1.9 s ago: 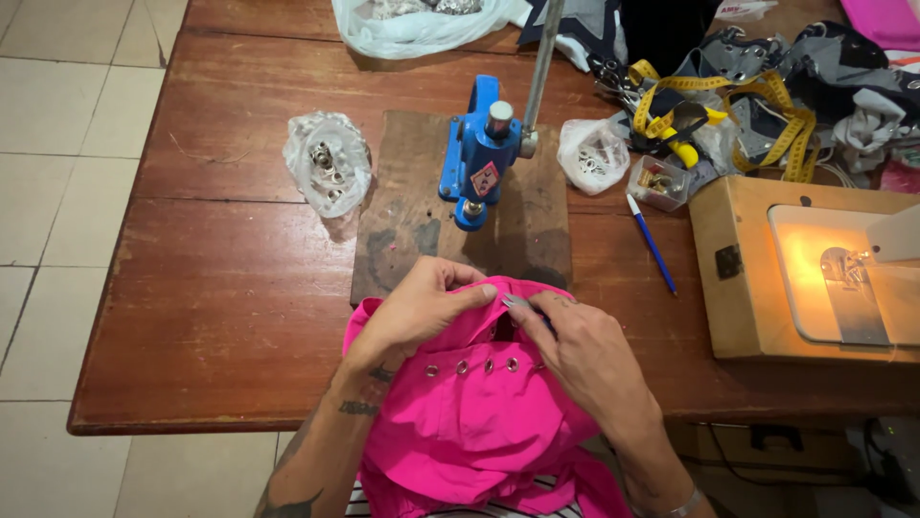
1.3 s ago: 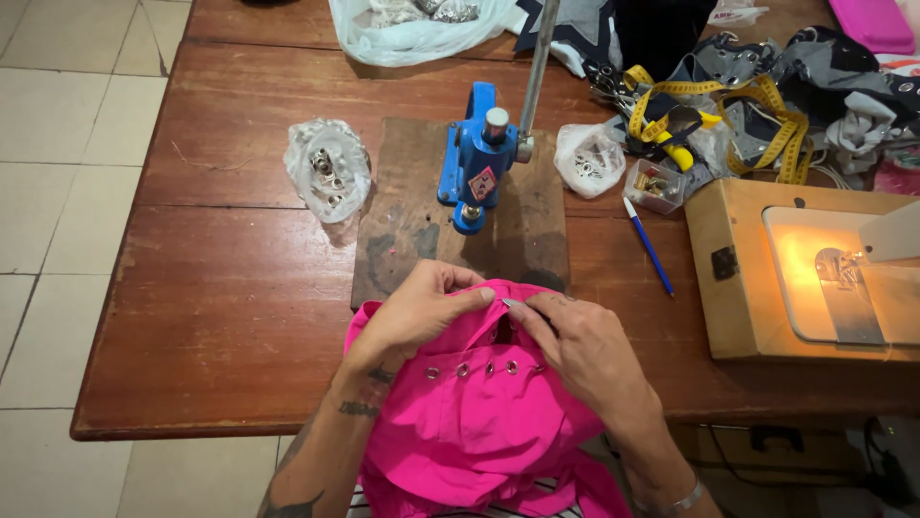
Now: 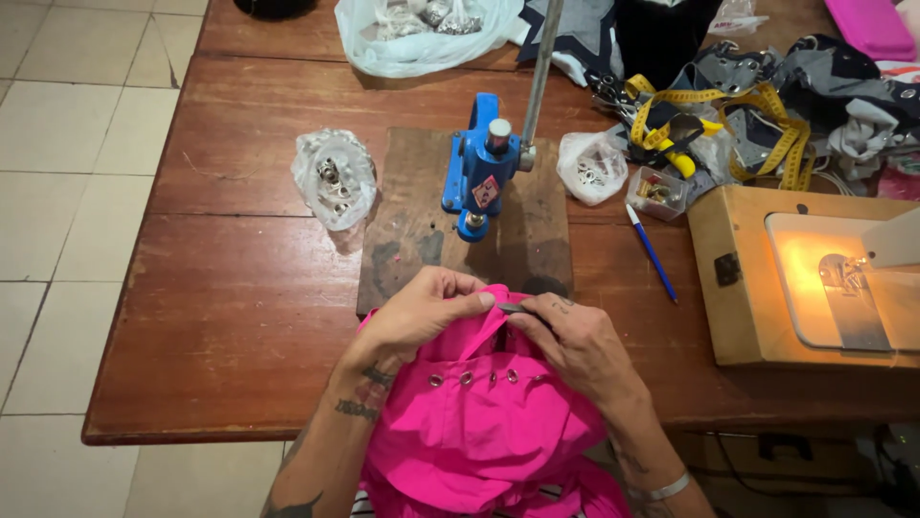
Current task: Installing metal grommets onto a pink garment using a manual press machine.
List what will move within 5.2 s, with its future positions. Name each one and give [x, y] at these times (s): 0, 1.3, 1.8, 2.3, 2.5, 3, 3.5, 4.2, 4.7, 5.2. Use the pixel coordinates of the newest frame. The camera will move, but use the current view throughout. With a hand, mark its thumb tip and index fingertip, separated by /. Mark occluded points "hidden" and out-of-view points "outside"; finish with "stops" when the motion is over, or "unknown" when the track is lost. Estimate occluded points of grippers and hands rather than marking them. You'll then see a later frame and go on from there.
pink garment: [479, 424] [480, 423] [483, 429] [486, 446] [492, 453] [469, 398] [446, 436] [435, 440] [438, 447] [439, 446]
blue thread snips: [516, 309] [561, 282] [592, 287] [619, 291] stops
left hand: [498, 302]/[499, 311] [496, 303]/[496, 310] [501, 316]/[498, 324] [505, 332]/[506, 337] [506, 328]/[516, 332] [461, 232]/[467, 245] [447, 304]/[446, 306] [439, 323]/[431, 330] [439, 324]/[432, 329] [437, 331]/[429, 338]
right hand: [514, 317]/[513, 308] [552, 281]/[544, 280] [559, 291]/[555, 257] [512, 313]/[506, 325] [513, 316]/[504, 330] [492, 228]/[487, 240] [455, 284]/[448, 268] [316, 189]/[325, 170] [323, 183]/[320, 182] [282, 168]/[298, 169]

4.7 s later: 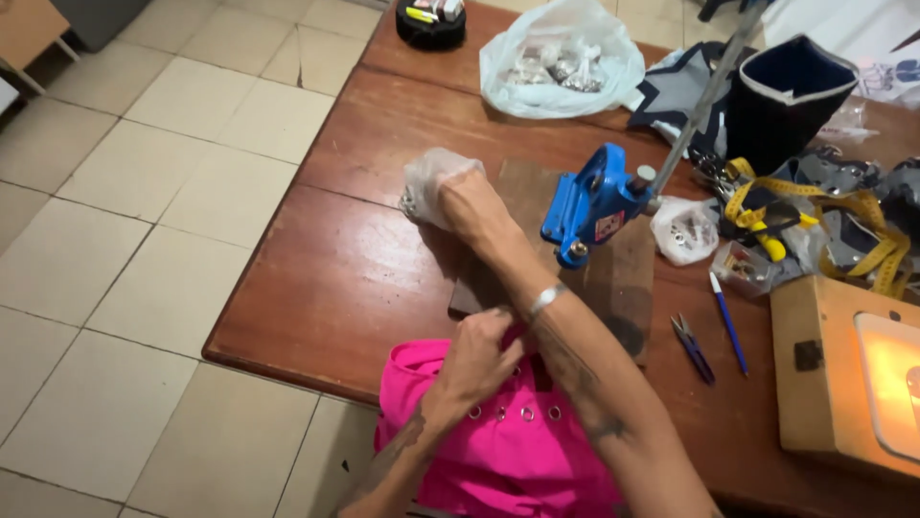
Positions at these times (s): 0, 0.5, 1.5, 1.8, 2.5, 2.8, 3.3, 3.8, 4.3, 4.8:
pink garment: [496, 449] [496, 449] [523, 454] [521, 448] [529, 440] [538, 411] [538, 392] stops
silver metal grommet: hidden hidden [604, 286] [575, 255] [577, 253] [577, 253] hidden hidden hidden hidden
left hand: [519, 336]/[512, 340] [515, 343]/[506, 348] [533, 334]/[532, 336] [533, 332]/[532, 334] [552, 307]/[555, 309] [566, 259]/[563, 265] [566, 225]/[558, 234] [567, 233]/[569, 221] [563, 236]/[573, 230] [574, 260]/[577, 239]
right hand: [444, 192]/[442, 190] [416, 172]/[428, 176] [589, 291]/[608, 278] [571, 255]/[586, 252] [585, 318]/[574, 313] [601, 267]/[587, 267] [589, 231]/[584, 256] [584, 232]/[587, 258] stops

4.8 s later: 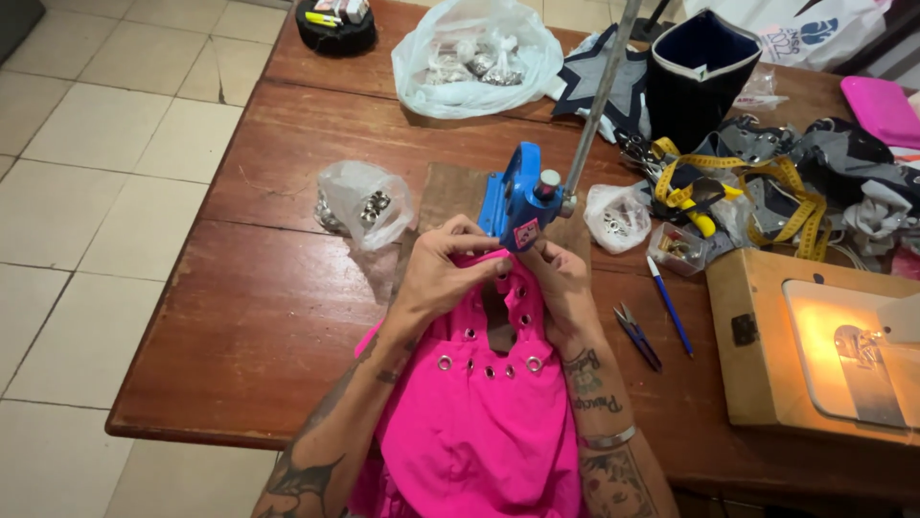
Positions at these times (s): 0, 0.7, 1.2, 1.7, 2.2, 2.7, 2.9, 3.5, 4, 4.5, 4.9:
right hand: [511, 240]/[517, 259] [520, 249]/[523, 262] [518, 241]/[513, 251] [612, 219]/[607, 211] [613, 224]/[622, 219] [607, 228]/[609, 220] [613, 223]/[617, 216] [619, 224]/[620, 220] [535, 255]/[530, 250] [531, 262]/[515, 251] [505, 263]/[512, 260]

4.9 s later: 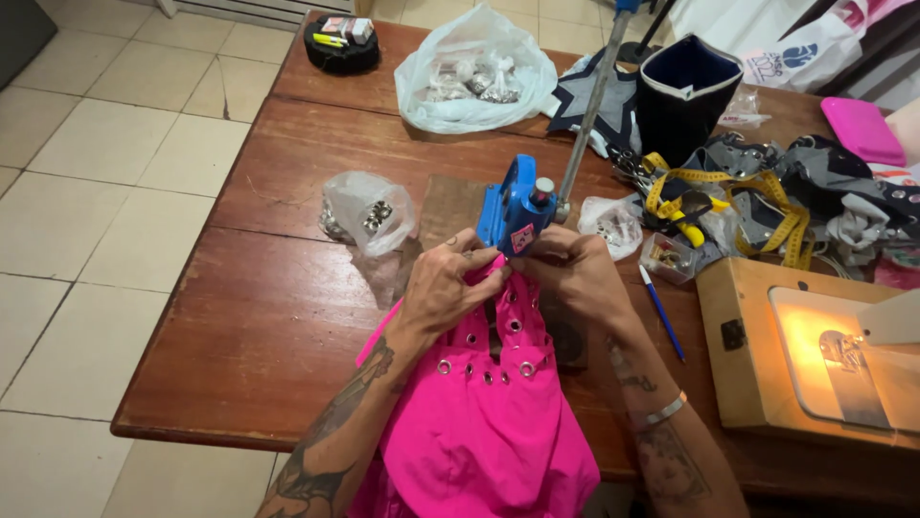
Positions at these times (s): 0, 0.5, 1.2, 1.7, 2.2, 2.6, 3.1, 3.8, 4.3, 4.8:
pink garment: [483, 410] [482, 409] [481, 409] [482, 408] [483, 410] [482, 408] [481, 413] [477, 422] [483, 452] [507, 468]
metal lever of the blue press: [597, 94] [597, 94] [597, 94] [597, 94] [597, 94] [597, 94] [597, 94] [630, 91] [644, 372] [595, 295]
left hand: [504, 271]/[503, 257] [504, 268]/[505, 257] [502, 268]/[503, 254] [501, 270]/[503, 254] [500, 273]/[507, 256] [483, 237]/[489, 233] [488, 244]/[484, 242] outside [680, 375]/[668, 376] [607, 429]/[615, 435]
right hand: [500, 266]/[507, 264] [499, 267]/[503, 257] [497, 267]/[507, 263] [492, 269]/[500, 261] [503, 269]/[505, 255] [508, 268]/[506, 257] [508, 267]/[503, 255] [509, 265]/[513, 256] [517, 256]/[517, 249] [533, 253]/[535, 244]

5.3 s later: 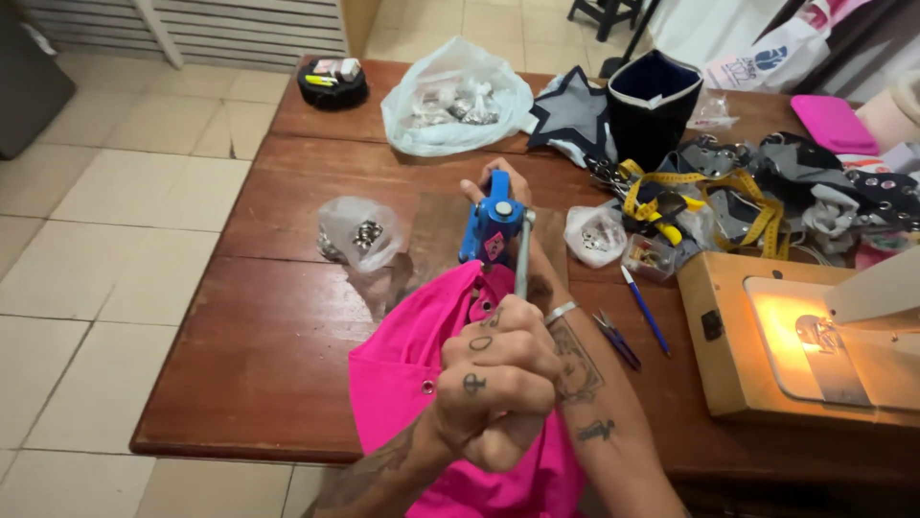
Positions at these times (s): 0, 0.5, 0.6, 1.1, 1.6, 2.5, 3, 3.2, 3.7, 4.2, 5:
pink garment: [410, 374] [410, 374] [410, 374] [410, 374] [467, 415] [465, 417] [461, 469] [463, 491] [463, 509] [468, 505] [466, 495]
metal lever of the blue press: [522, 273] [519, 298] [524, 292] [534, 212] [547, 106] [540, 139] stops
silver metal grommet: hidden hidden hidden hidden hidden [480, 286] [482, 352] [483, 389] [480, 398] [484, 398] hidden
left hand: [533, 397]/[552, 409] [512, 360]/[475, 378] [511, 369]/[478, 378] [589, 186]/[611, 174] outside/[598, 2] [465, 269]/[457, 291] [494, 373]/[487, 369] [483, 406]/[487, 395] [484, 408]/[474, 401] [489, 406]/[474, 412] [487, 399]/[473, 414]
right hand: [468, 184]/[487, 187] [467, 186]/[483, 185] [464, 186]/[480, 183] [467, 209]/[488, 181] [507, 258]/[504, 256] [493, 279]/[490, 287] [481, 364]/[478, 378] [477, 376]/[478, 390] [472, 381]/[475, 405] [491, 368]/[499, 395] [492, 394]/[490, 393]

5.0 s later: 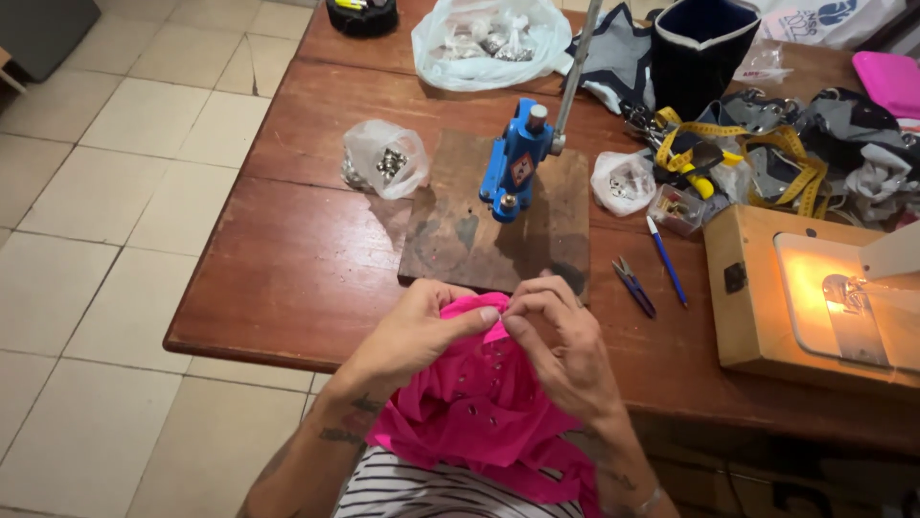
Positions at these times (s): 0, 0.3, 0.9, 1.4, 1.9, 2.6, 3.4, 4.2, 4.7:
pink garment: [477, 410] [479, 409] [473, 414] [475, 419] [479, 425] outside [529, 409] [502, 335] [500, 343]
silver metal grommet: hidden hidden [510, 343] [502, 338] [529, 339] [659, 377] [553, 322] [538, 283] [533, 281]
left hand: [503, 323]/[489, 337] [504, 323]/[499, 342] [518, 342]/[508, 353] [507, 363]/[477, 367] [486, 332]/[485, 340] [549, 296]/[532, 315] [521, 270]/[515, 291] [506, 266]/[510, 279] [516, 281]/[519, 289]
right hand: [509, 319]/[507, 318] [524, 310]/[519, 323] [511, 316]/[501, 322] [515, 308]/[507, 327] [568, 314]/[555, 296] [703, 326]/[677, 323] [564, 303]/[554, 309] [527, 266]/[520, 255] [559, 270]/[556, 255]

